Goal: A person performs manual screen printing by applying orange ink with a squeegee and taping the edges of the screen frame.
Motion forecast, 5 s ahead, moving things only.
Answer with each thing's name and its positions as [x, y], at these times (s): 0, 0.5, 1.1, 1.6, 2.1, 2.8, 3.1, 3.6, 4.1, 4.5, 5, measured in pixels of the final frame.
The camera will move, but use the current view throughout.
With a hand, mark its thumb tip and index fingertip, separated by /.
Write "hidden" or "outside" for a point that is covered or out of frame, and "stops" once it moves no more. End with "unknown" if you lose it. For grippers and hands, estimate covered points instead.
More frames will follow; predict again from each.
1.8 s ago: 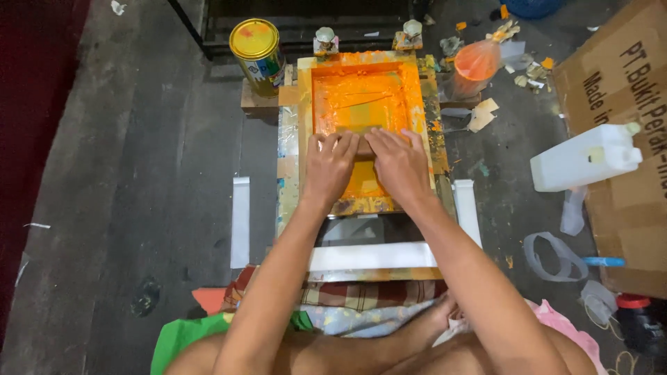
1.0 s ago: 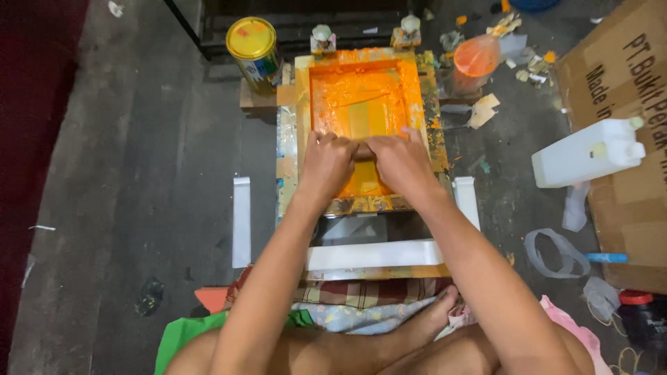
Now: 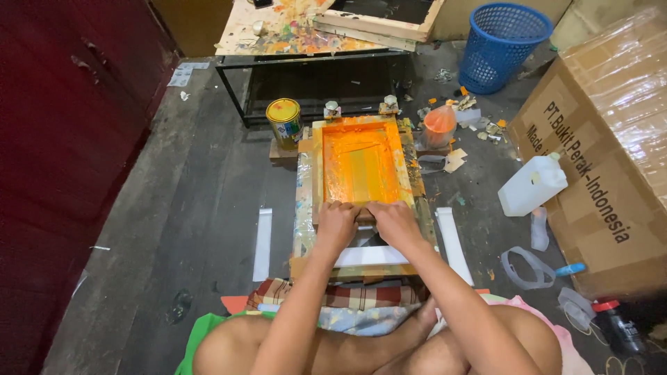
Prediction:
wooden-handled squeegee: [364, 211] [364, 207] [363, 206] [362, 205] [362, 208] [357, 152] [357, 145] [358, 176] [362, 212] stops
left hand: [354, 223]/[356, 214] [357, 223]/[361, 208] [357, 231]/[360, 209] [357, 228]/[359, 208] [354, 218]/[359, 204] [350, 152]/[354, 144] [350, 144]/[354, 136] [348, 181]/[353, 176] [350, 220]/[351, 216] [351, 219]/[353, 217] [359, 226]/[359, 209]
right hand: [380, 217]/[369, 211] [377, 227]/[368, 211] [375, 226]/[366, 208] [373, 226]/[366, 208] [373, 223]/[366, 207] [369, 163]/[361, 148] [368, 155]/[361, 141] [369, 182]/[365, 178] [376, 219]/[374, 215] [376, 223]/[370, 215] [377, 230]/[367, 208]

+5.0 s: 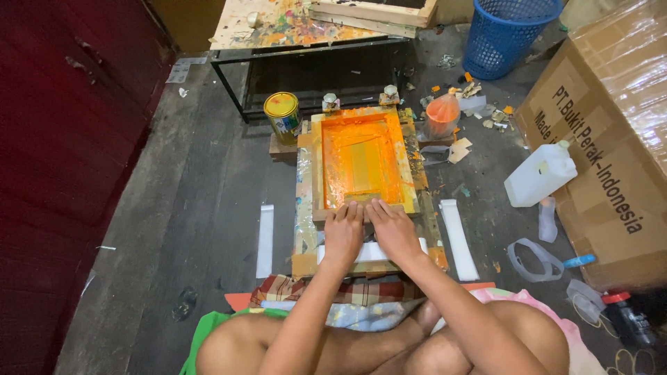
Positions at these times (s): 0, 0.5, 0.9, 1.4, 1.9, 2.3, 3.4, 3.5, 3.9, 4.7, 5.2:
wooden-handled squeegee: [364, 205] [364, 204] [364, 204] [363, 203] [362, 204] [363, 204] [359, 146] [359, 157] [363, 199] stops
left hand: [361, 223]/[360, 206] [363, 226]/[361, 206] [363, 228]/[360, 206] [360, 227]/[360, 205] [357, 222]/[359, 204] [355, 211]/[358, 198] [350, 144]/[352, 143] [350, 156]/[352, 157] [351, 203]/[355, 203] [358, 215]/[360, 208] [364, 224]/[362, 204]
right hand: [379, 227]/[368, 205] [378, 228]/[368, 205] [377, 231]/[368, 206] [374, 226]/[368, 205] [373, 225]/[365, 205] [375, 219]/[365, 202] [369, 152]/[360, 141] [370, 164]/[363, 154] [375, 205]/[372, 202] [375, 222]/[367, 208] [376, 224]/[367, 205]

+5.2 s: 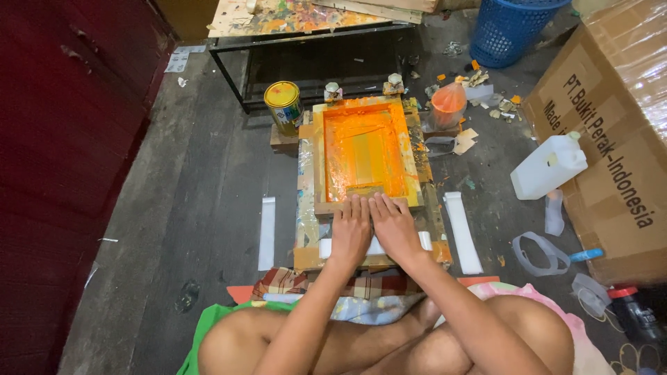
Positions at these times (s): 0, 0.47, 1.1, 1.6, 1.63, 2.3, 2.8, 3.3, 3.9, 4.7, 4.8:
wooden-handled squeegee: [367, 197] [367, 196] [366, 196] [366, 197] [366, 197] [362, 155] [362, 129] [364, 163] [367, 201] stops
left hand: [367, 217]/[364, 197] [366, 216]/[364, 197] [367, 219]/[364, 198] [358, 210]/[363, 197] [358, 209]/[363, 197] [356, 160]/[359, 150] [355, 129]/[359, 121] [354, 168]/[358, 165] [356, 210]/[354, 207] [365, 211]/[366, 204] [366, 211]/[366, 203]
right hand: [379, 217]/[369, 198] [379, 218]/[370, 198] [378, 216]/[369, 199] [376, 217]/[369, 199] [376, 217]/[369, 199] [376, 165]/[366, 153] [373, 134]/[364, 124] [378, 164]/[367, 157] [387, 207]/[372, 197] [376, 205]/[376, 211] [376, 206]/[376, 210]

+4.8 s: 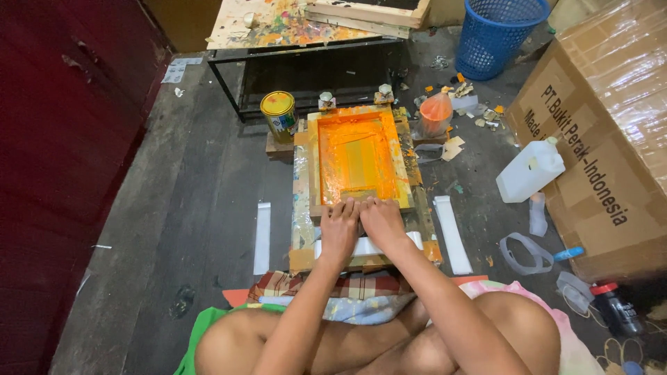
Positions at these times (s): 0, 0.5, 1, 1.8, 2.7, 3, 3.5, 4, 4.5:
wooden-handled squeegee: [360, 201] [360, 201] [360, 200] [359, 199] [357, 153] [355, 136] [357, 160] [362, 202] [364, 206]
left hand: [359, 213]/[359, 205] [361, 217]/[359, 202] [360, 218]/[359, 202] [354, 215]/[358, 201] [350, 160]/[352, 147] [349, 136]/[351, 130] [348, 164]/[349, 159] [353, 209]/[353, 205] [355, 217]/[357, 207]
right hand: [369, 209]/[369, 212] [369, 207]/[369, 213] [368, 212]/[367, 209] [368, 204]/[364, 206] [370, 161]/[359, 151] [366, 140]/[358, 134] [370, 162]/[361, 153] [380, 212]/[368, 197] [380, 214]/[372, 209]

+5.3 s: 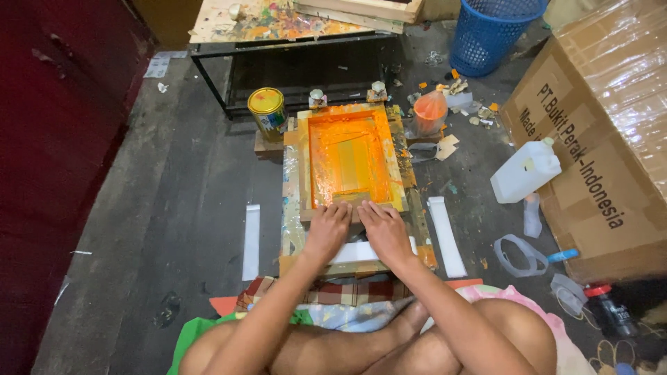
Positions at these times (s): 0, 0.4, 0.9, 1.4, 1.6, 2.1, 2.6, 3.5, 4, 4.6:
wooden-handled squeegee: [353, 205] [354, 203] [353, 202] [353, 201] [352, 202] [349, 175] [346, 135] [350, 200] [354, 209] [351, 206]
left hand: [344, 219]/[351, 206] [343, 218]/[351, 204] [346, 216]/[351, 203] [346, 213]/[351, 202] [345, 211]/[351, 200] [342, 181]/[346, 170] [338, 136]/[342, 129] [341, 207]/[343, 206] [344, 218]/[349, 208] [349, 227]/[348, 205]
right hand: [367, 225]/[359, 211] [364, 226]/[359, 205] [364, 224]/[358, 205] [363, 222]/[357, 205] [363, 218]/[356, 203] [361, 185]/[354, 173] [357, 140]/[350, 134] [367, 202]/[360, 201] [370, 215]/[362, 211] [368, 223]/[355, 207]

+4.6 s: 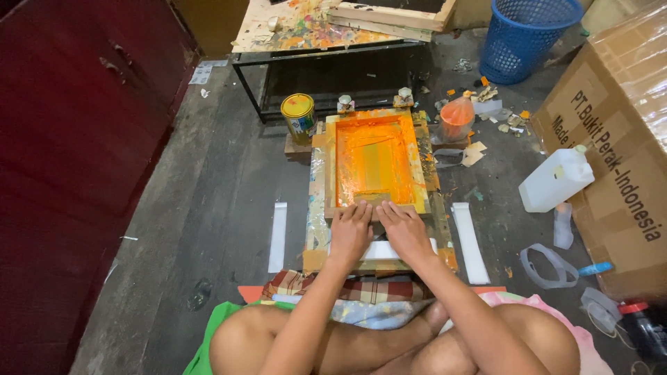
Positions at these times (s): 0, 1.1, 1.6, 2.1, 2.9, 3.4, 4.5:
wooden-handled squeegee: [373, 205] [373, 202] [372, 202] [373, 203] [373, 142] [375, 166] [375, 212]
left hand: [369, 226]/[370, 205] [366, 225]/[370, 204] [366, 221]/[370, 203] [365, 211]/[369, 199] [365, 141]/[368, 135] [363, 170]/[365, 169] [367, 214]/[369, 214]
right hand: [389, 223]/[376, 207] [386, 223]/[375, 206] [383, 222]/[375, 207] [385, 213]/[377, 198] [384, 149]/[377, 140] [390, 171]/[381, 164] [392, 222]/[380, 213]

